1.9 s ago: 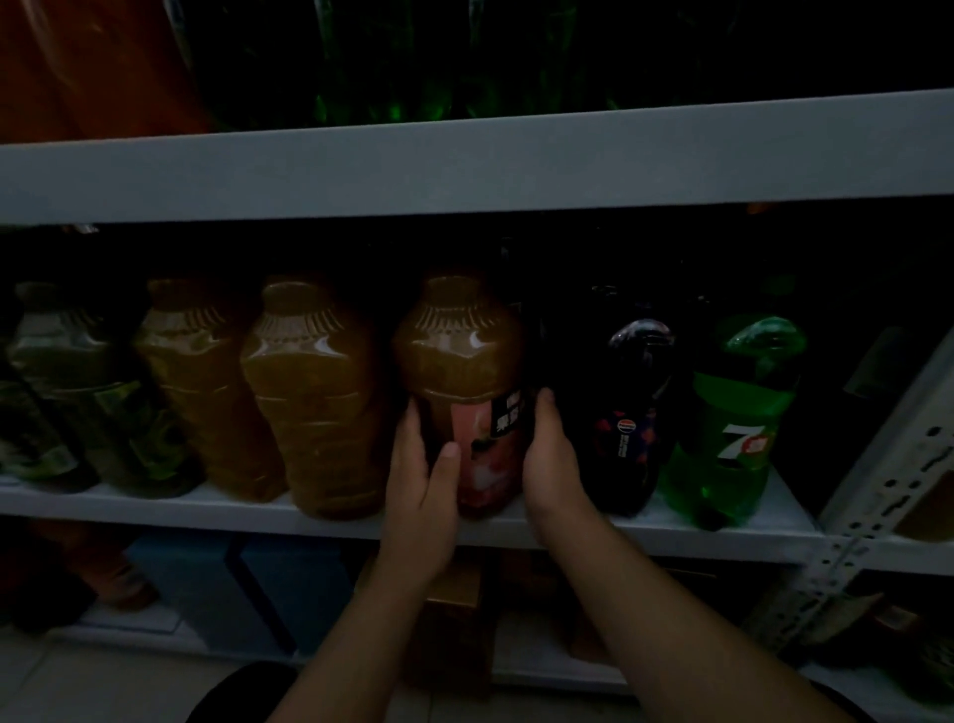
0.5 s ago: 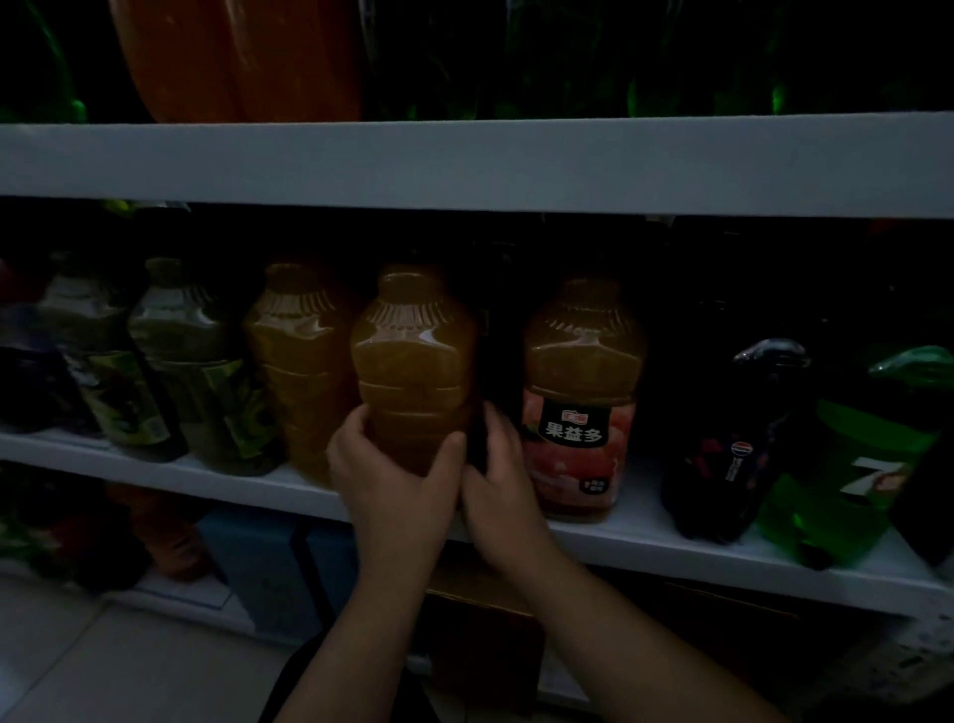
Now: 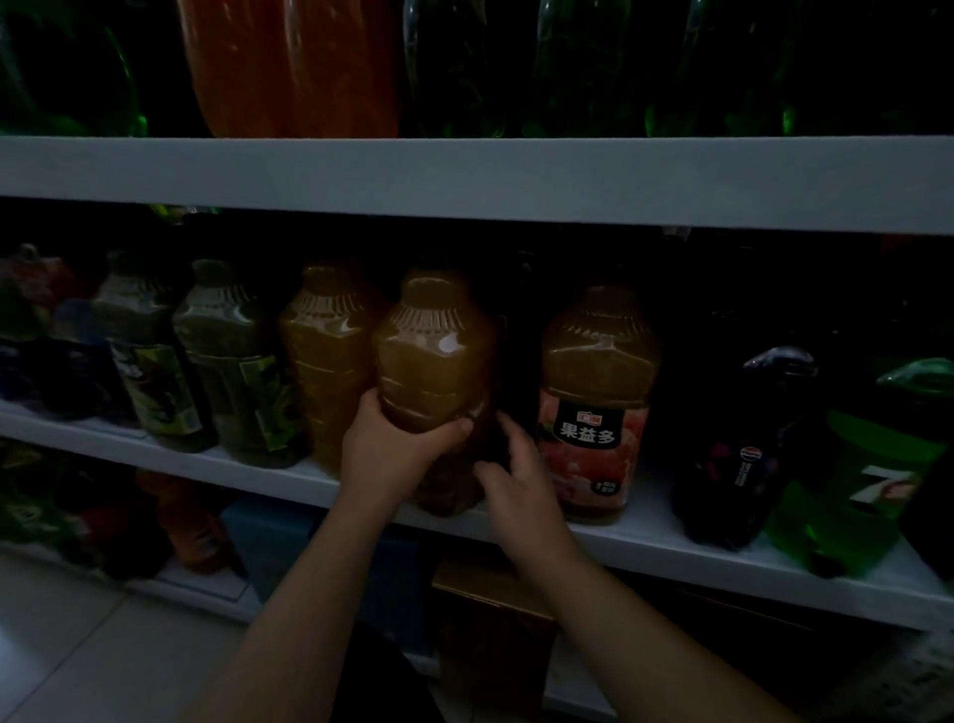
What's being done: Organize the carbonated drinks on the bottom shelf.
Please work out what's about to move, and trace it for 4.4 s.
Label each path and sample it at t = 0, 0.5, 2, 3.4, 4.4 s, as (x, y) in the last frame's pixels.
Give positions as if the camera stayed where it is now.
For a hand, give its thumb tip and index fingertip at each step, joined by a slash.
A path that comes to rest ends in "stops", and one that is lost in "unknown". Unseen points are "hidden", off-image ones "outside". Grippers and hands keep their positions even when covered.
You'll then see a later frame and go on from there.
large peach juice bottle: (437, 388) (444, 395) (451, 387) (462, 390) (462, 390)
large orange juice bottle: (331, 365) (331, 365) (331, 365) (343, 369) (293, 399)
left hand: (472, 422)/(400, 382) (462, 436)/(405, 362) (434, 433)/(411, 400) (381, 395)/(283, 345) (274, 461)/(269, 423)
right hand: (472, 454)/(490, 396) (488, 420)/(478, 396) (501, 424)/(506, 404) (437, 466)/(423, 455) (329, 434)/(351, 392)

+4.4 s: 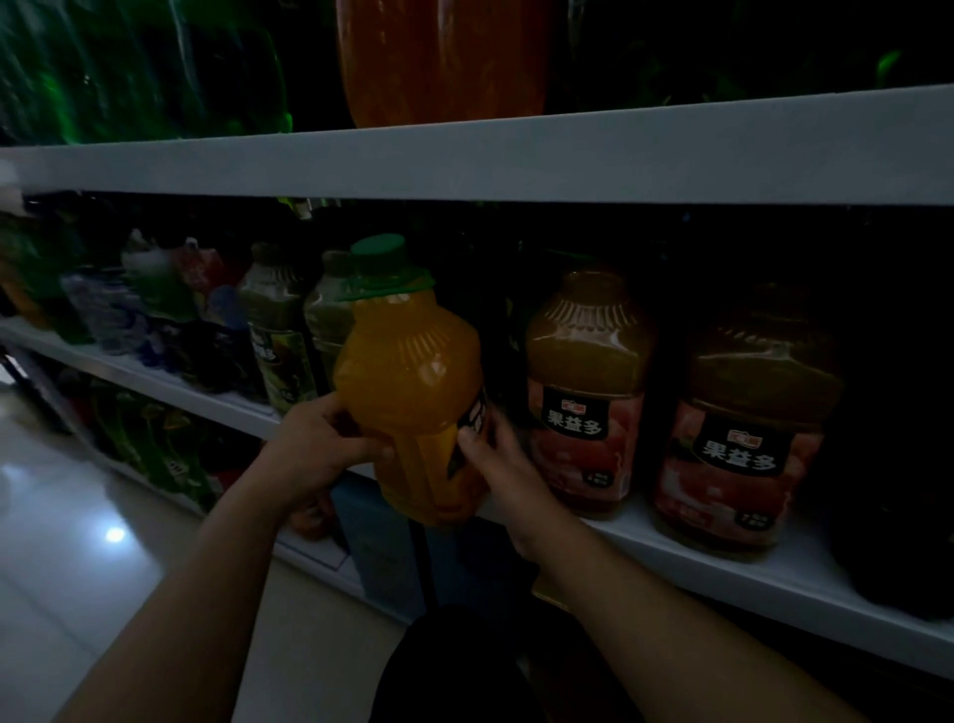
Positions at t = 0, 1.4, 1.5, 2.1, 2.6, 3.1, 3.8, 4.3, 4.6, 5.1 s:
large orange juice bottle: (414, 391) (460, 362) (460, 365) (450, 366) stops
large green juice bottle: (331, 316) (331, 316) (331, 316) (318, 355) (320, 356) (339, 355) (349, 348) (360, 368) stops
left hand: (392, 451)/(389, 413) (447, 439)/(442, 404) (436, 435)/(433, 414) (403, 385)/(316, 348) (350, 402)/(339, 354) (333, 399)/(338, 361) (345, 403)/(337, 369) (350, 350)/(330, 328) (332, 96)/(294, 59) (303, 61)/(326, 68)
right hand: (449, 430)/(468, 388) (444, 476)/(500, 412) (440, 478)/(497, 413) (430, 456)/(420, 429) (326, 446)/(391, 373) (327, 429)/(399, 375) (304, 433)/(383, 384) (368, 377)/(346, 318) (411, 178)/(400, 110) outside

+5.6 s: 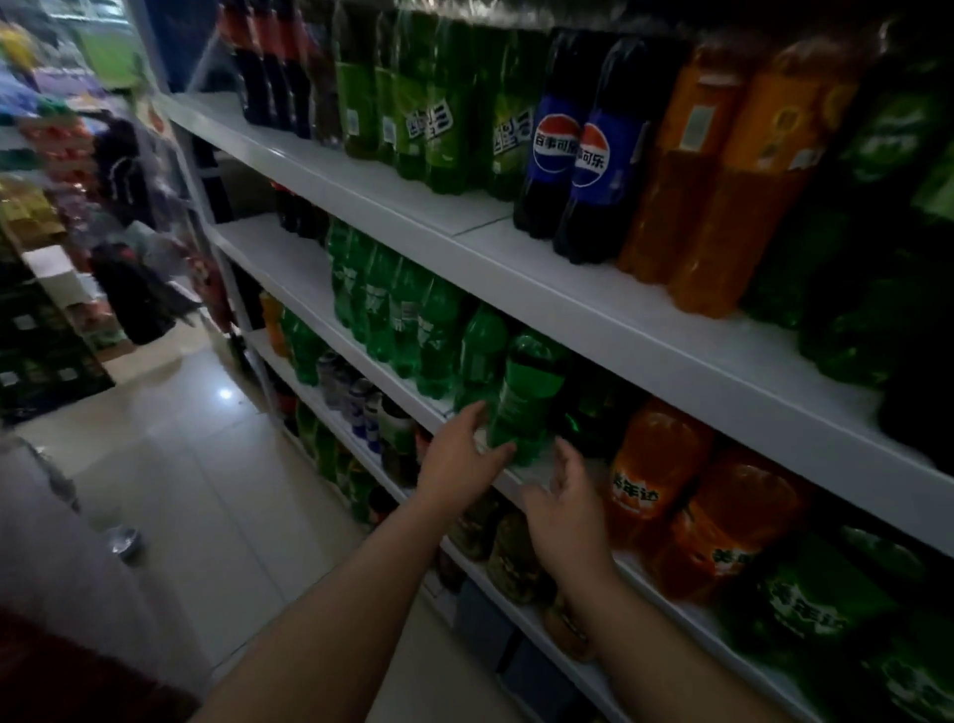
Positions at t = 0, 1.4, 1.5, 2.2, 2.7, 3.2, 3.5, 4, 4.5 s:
large green soda bottle: (529, 395) (507, 384) (506, 379) (503, 385) (507, 384) (507, 393) stops
large green 7Up bottle: hidden (532, 373) (531, 372) (492, 348) (485, 360) (486, 354) (482, 351) (503, 398) (546, 395)
left hand: (514, 439)/(482, 399) (518, 399)/(487, 370) (512, 389)/(482, 360) (490, 403)/(475, 365) (490, 440)/(481, 424) (541, 468)/(532, 405) (531, 467)/(522, 413) (547, 475)/(548, 434) (568, 461)/(577, 407)
right hand: (525, 478)/(549, 430) (580, 355)/(599, 366) (585, 354)/(596, 367) (536, 350)/(580, 375) (509, 390)/(571, 378) (499, 377)/(574, 373) (495, 383)/(569, 384) (590, 492)/(593, 469) (521, 460)/(560, 449)

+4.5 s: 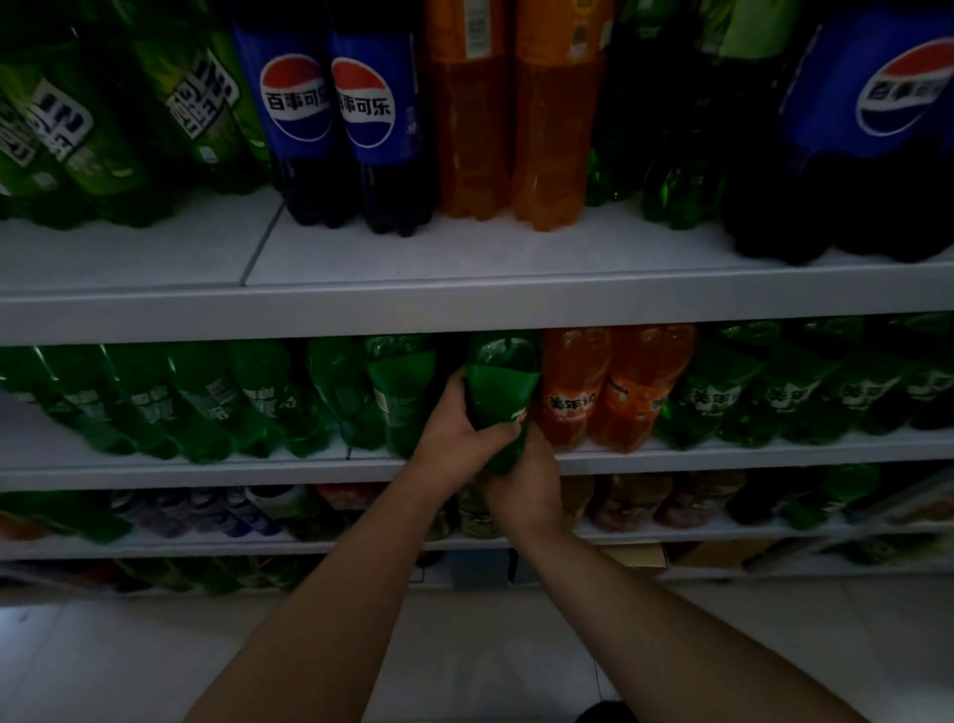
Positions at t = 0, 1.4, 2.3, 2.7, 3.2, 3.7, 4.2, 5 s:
large orange Mirinda bottle: (641, 386) (645, 387) (642, 387) (645, 388) (660, 394) stops
small orange Mirinda bottle: (558, 92) (558, 92) (558, 92) (558, 92) (558, 92) (562, 27) (567, 47) (587, 50)
small green Mirinda bottle: (710, 92) (710, 92) (710, 92) (710, 92) (710, 92) (711, 56) (697, 77) (686, 71)
left hand: (523, 421)/(486, 365) (520, 429)/(474, 405) (583, 419)/(543, 394) (582, 419)/(554, 393) (628, 96)/(548, 37) (620, 60)/outside (608, 112)/outside (639, 133)/(558, 13)
right hand: (474, 447)/(495, 411) (619, 436)/(666, 421) (610, 427)/(662, 412) (613, 424)/(668, 410) (747, 170)/(779, 118) outside outside outside

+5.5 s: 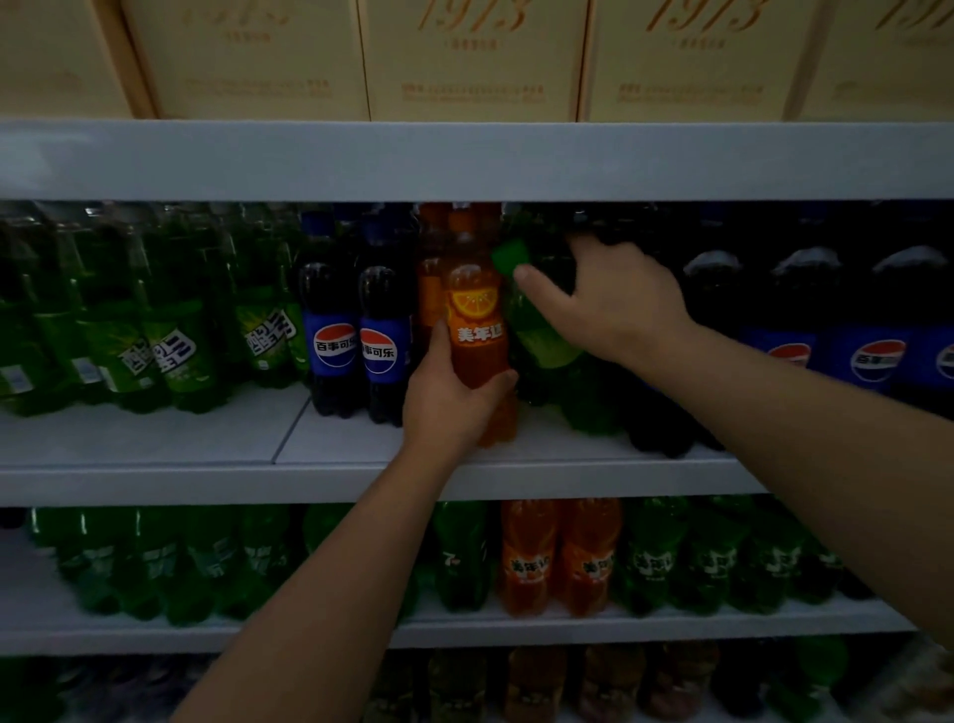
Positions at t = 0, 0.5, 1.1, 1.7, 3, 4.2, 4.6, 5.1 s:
small green Mirinda bottle: (555, 340) (568, 341) (532, 330) (535, 328) (602, 337) (614, 331) stops
small green Mirinda bottle: (543, 313) (543, 313) (543, 313) (543, 313) (543, 313) (532, 310) (537, 323) (549, 337)
left hand: (516, 369)/(457, 311) (507, 380)/(457, 313) (542, 410)/(517, 345) (516, 406)/(492, 362) (604, 409)/(592, 354) (563, 340)/(545, 317) (571, 363)/(543, 321) (563, 390)/(550, 329)
right hand: (519, 267)/(559, 248) (553, 280)/(558, 262) (534, 334)/(551, 271) (525, 401)/(558, 361) (589, 436)/(623, 375) (660, 403)/(648, 389) (595, 411)/(618, 410) (559, 431)/(566, 403)

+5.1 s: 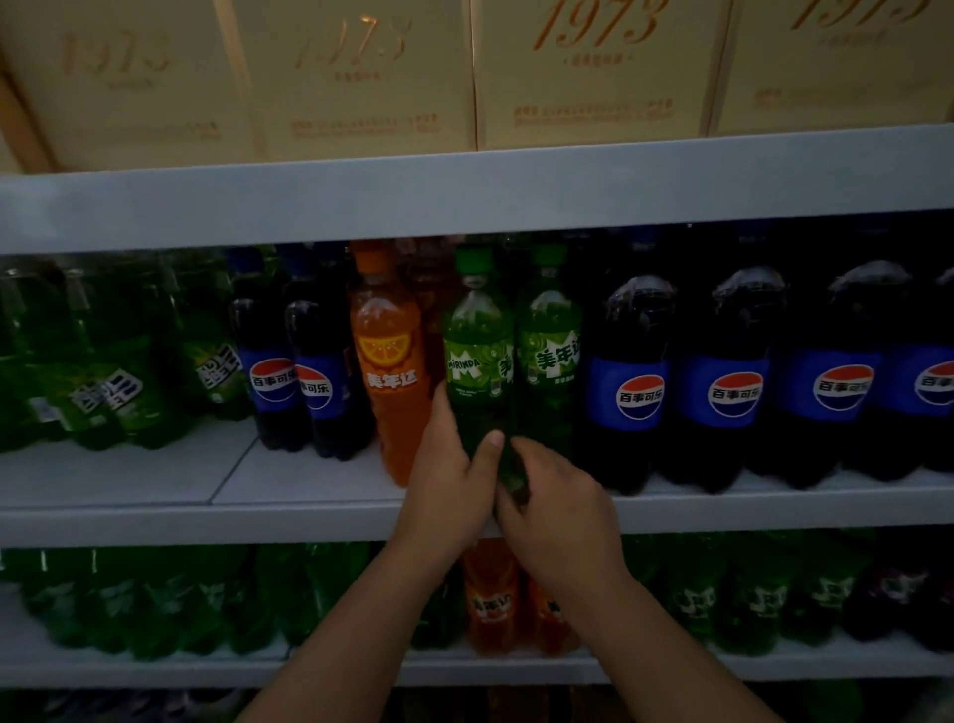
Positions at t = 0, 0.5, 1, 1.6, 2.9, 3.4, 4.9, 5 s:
small green Mirinda bottle: (480, 370) (482, 367) (482, 362) (461, 360) stops
small Pepsi bottle: (324, 358) (324, 358) (324, 358) (324, 358) (317, 356) (319, 357) (314, 381) (311, 380)
small Pepsi bottle: (267, 353) (267, 353) (267, 353) (267, 353) (267, 353) (267, 353) (235, 382) (237, 382)
left hand: (494, 426)/(474, 364) (506, 452)/(460, 409) (509, 448)/(464, 397) (440, 439)/(407, 417) (337, 396)/(276, 370) (280, 400)/(253, 367) (269, 462)/(240, 394) (268, 462)/(239, 396)
right hand: (489, 471)/(502, 438) (529, 476)/(523, 465) (536, 479)/(526, 471) (526, 472)/(518, 459) (385, 459)/(385, 452) (299, 460)/(321, 410) (294, 467)/(342, 397) (296, 469)/(343, 398)

